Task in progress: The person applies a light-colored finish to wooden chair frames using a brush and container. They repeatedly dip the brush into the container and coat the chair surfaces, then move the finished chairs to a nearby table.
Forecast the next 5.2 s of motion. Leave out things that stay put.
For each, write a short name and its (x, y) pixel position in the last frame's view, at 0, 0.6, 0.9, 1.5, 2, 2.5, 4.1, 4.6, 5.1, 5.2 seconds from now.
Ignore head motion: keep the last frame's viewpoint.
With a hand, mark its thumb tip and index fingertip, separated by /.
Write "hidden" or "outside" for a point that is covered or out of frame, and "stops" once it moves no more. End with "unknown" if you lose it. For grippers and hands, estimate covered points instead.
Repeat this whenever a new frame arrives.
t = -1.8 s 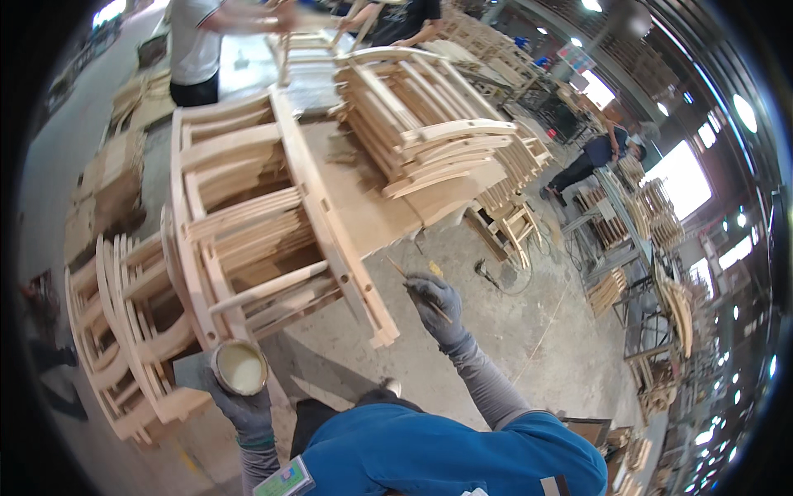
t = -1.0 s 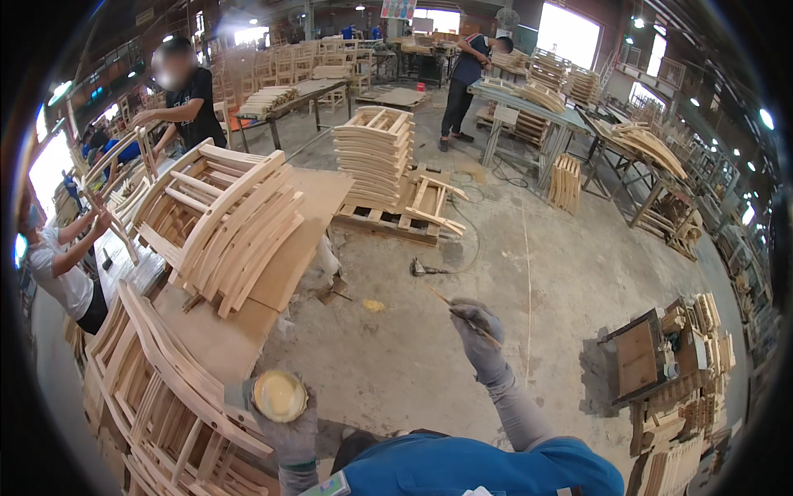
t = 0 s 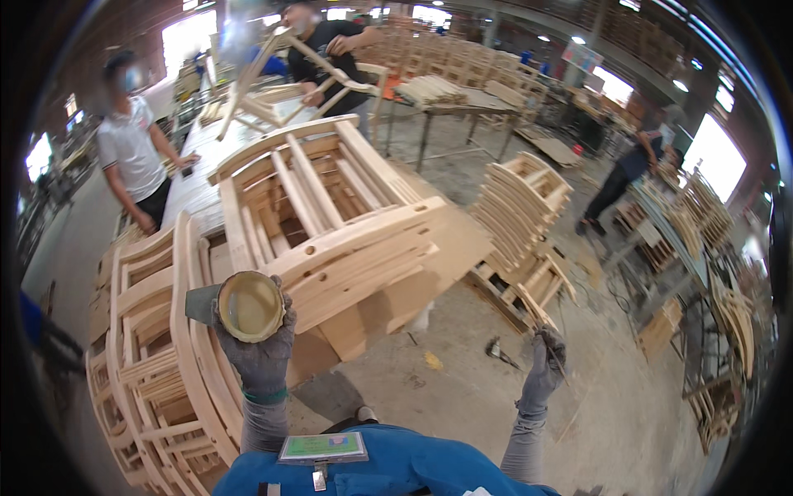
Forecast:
round container of cream-colored finish with flat metal blade: (249, 306) (190, 332) (203, 355) (201, 364) (208, 366) (218, 373) (291, 230) (293, 233) (305, 232) (306, 232)
thin wooden brush: (550, 348) hidden hidden hidden hidden hidden (401, 189) (348, 221) (374, 236) (378, 234)
left hand: (214, 310)/(248, 278) (167, 346)/(176, 312) (183, 377)/(188, 335) (185, 386)/(183, 349) (193, 388)/(192, 348) (207, 394)/(201, 354) (243, 238)/(266, 215) (253, 236)/(273, 214) (257, 234)/(287, 209) (258, 234)/(287, 209)
right hand: (540, 343)/(542, 337) (484, 208)/(479, 201) (456, 191)/(449, 187) (450, 189)/(441, 186) (450, 189)/(440, 186) (447, 187)/(437, 184) (408, 189)/(408, 176) (349, 234)/(348, 217) (386, 237)/(386, 223) (387, 237)/(389, 223)

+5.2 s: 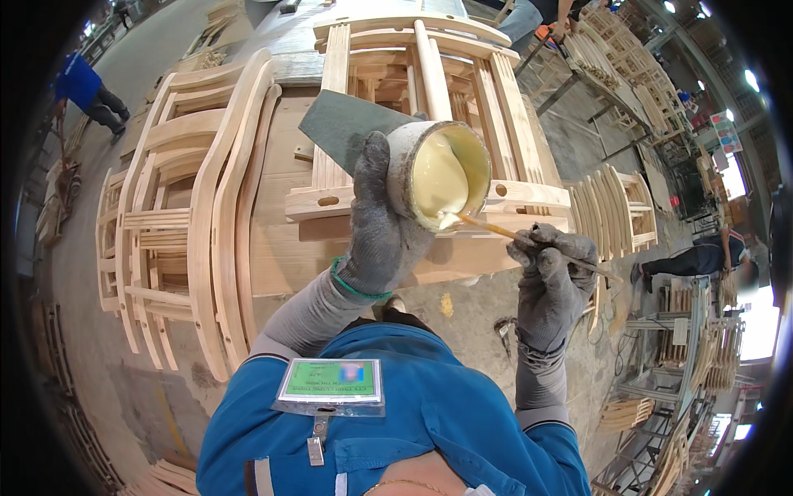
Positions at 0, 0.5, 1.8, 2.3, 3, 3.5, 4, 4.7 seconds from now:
round container of cream-colored finish with flat metal blade: (436, 176) (399, 171) (360, 174) (364, 183) (331, 126) (253, 136) (250, 140) (254, 103)
thin wooden brush: (533, 244) (566, 178) (551, 168) (487, 201) (494, 32) outside outside outside
left hand: (361, 143)/(422, 124) (339, 153)/(381, 135) (293, 164)/(340, 139) (295, 162)/(347, 139) (278, 115)/(326, 100) (214, 132)/(240, 115) (213, 138)/(234, 124) (215, 101)/(241, 84)
right hand: (542, 259)/(554, 241) (573, 170)/(568, 167) (541, 165)/(539, 162) (486, 198)/(493, 178) (496, 17)/(485, 23) outside outside outside

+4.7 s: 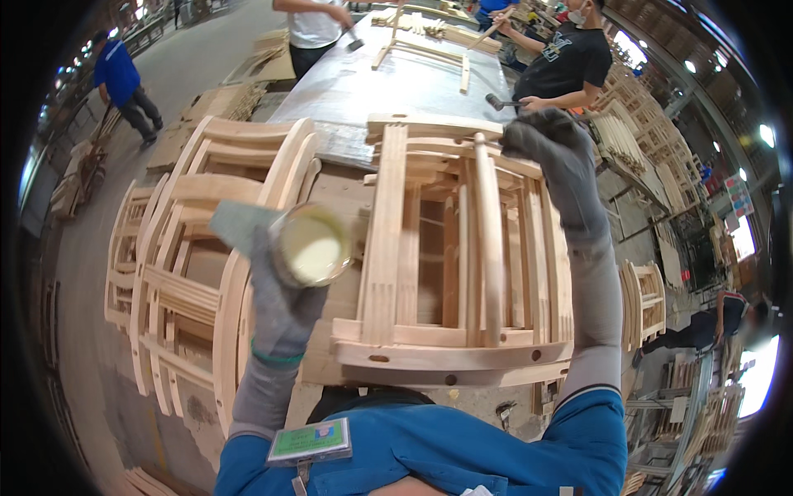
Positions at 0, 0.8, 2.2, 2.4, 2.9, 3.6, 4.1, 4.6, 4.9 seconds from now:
round container of cream-colored finish with flat metal blade: (310, 246) (319, 220) (275, 234) (270, 235) (266, 237) (291, 249) (329, 296) (311, 311) (303, 311)
thin wooden brush: (520, 134) (397, 199) (424, 80) (427, 84) (444, 87) (376, 223) (414, 280) (459, 359) (456, 360)
left hand: (264, 238)/(294, 211) (278, 202)/(322, 191) (235, 227)/(264, 214) (230, 228)/(260, 215) (229, 229)/(258, 216) (245, 236)/(289, 222) (274, 271)/(325, 261) (260, 302)/(302, 284) (250, 299)/(295, 285)
right hand: (519, 134)/(516, 127) (420, 188)/(404, 189) (409, 81)/(421, 84) (413, 80)/(426, 82) (428, 80)/(436, 85) (367, 222)/(370, 204) (442, 275)/(419, 268) (471, 350)/(470, 347) (461, 354)/(463, 351)

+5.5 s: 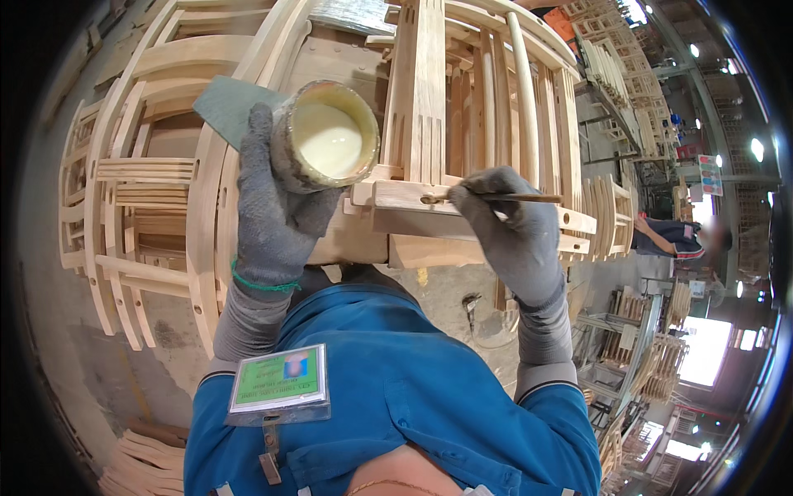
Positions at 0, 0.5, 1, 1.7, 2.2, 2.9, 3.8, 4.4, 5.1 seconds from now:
round container of cream-colored finish with flat metal blade: (326, 136) (318, 130) (325, 137) (486, 219) (507, 234) (439, 224) (437, 229) (491, 219) (381, 76)
thin wooden brush: (493, 198) (501, 194) (524, 213) (605, 273) (577, 305) (570, 222) (563, 221) (579, 224) (553, 15)
left hand: (255, 130)/(305, 108) (278, 138)/(277, 106) (253, 128)/(300, 110) (438, 187)/(475, 171) (457, 243)/(488, 185) (391, 241)/(408, 185) (382, 244)/(409, 191) (445, 200)/(479, 172) (320, 59)/(362, 49)
right hand: (457, 196)/(474, 200) (456, 196)/(474, 199) (496, 216)/(499, 199) (589, 271)/(611, 261) (583, 326)/(597, 318) (556, 223)/(555, 219) (541, 232)/(544, 218) (597, 221)/(592, 212) (563, 3)/(556, 5)

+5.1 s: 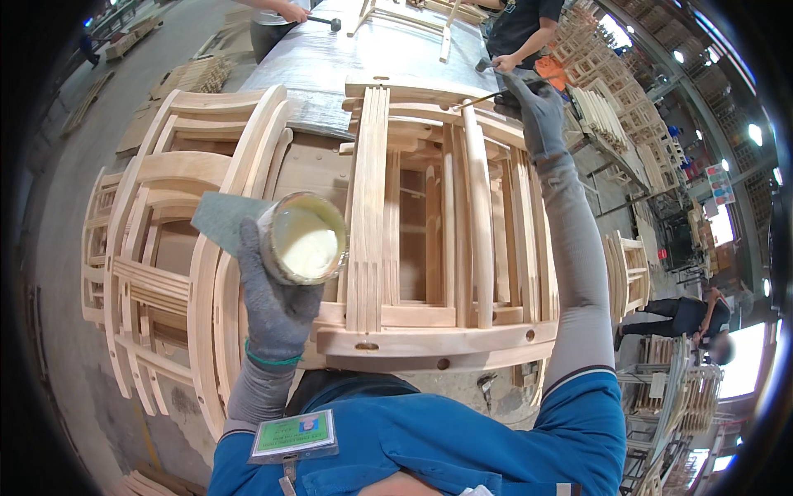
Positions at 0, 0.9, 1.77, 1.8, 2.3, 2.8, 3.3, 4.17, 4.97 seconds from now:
round container of cream-colored finish with flat metal blade: (302, 239) (273, 231) (483, 292) (491, 294) (527, 280) (503, 276) (452, 271) (473, 276) (536, 311)
thin wooden brush: (502, 93) (459, 75) (598, 284) (597, 286) (567, 251) (582, 136) (563, 123) (575, 127) (594, 304)
left hand: (242, 238)/(285, 210) (218, 230)/(251, 206) (441, 287)/(471, 254) (448, 289)/(480, 256) (496, 265)/(520, 249) (499, 288)/(481, 243) (447, 286)/(422, 243) (460, 293)/(447, 247) (519, 289)/(530, 273)
right hand: (509, 74)/(505, 78) (445, 73)/(455, 74) (578, 297)/(587, 281) (575, 300)/(583, 284) (592, 243)/(578, 240) (586, 126)/(583, 129) (565, 110)/(563, 115) (572, 117)/(570, 117) (618, 303)/(608, 295)

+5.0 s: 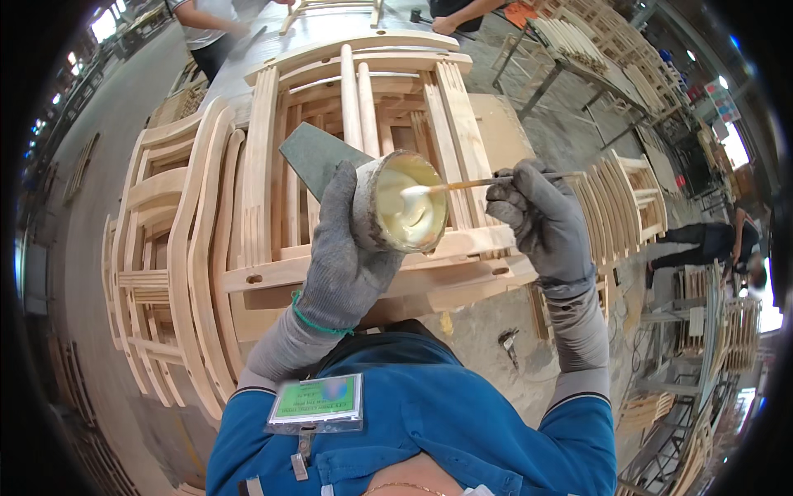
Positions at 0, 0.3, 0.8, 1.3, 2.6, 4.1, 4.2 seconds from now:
round container of cream-colored finish with flat metal blade: (400, 202) (422, 215) (373, 198) (358, 202) (293, 268) (237, 429) (241, 446)
thin wooden brush: (493, 181) (512, 216) (558, 260) (550, 269) (575, 273) (491, 390) (479, 413)
left hand: (344, 175)/(384, 162) (377, 187)/(415, 180) (326, 180)/(361, 165) (307, 186)/(348, 164) (315, 298)/(260, 227) (202, 408)/(216, 401) (206, 427)/(221, 421)
right hand: (530, 173)/(516, 167) (562, 214)/(544, 209) (575, 253)/(572, 251) (527, 270)/(532, 263) (595, 288)/(593, 276) (519, 421)/(517, 403) (507, 442)/(503, 425)

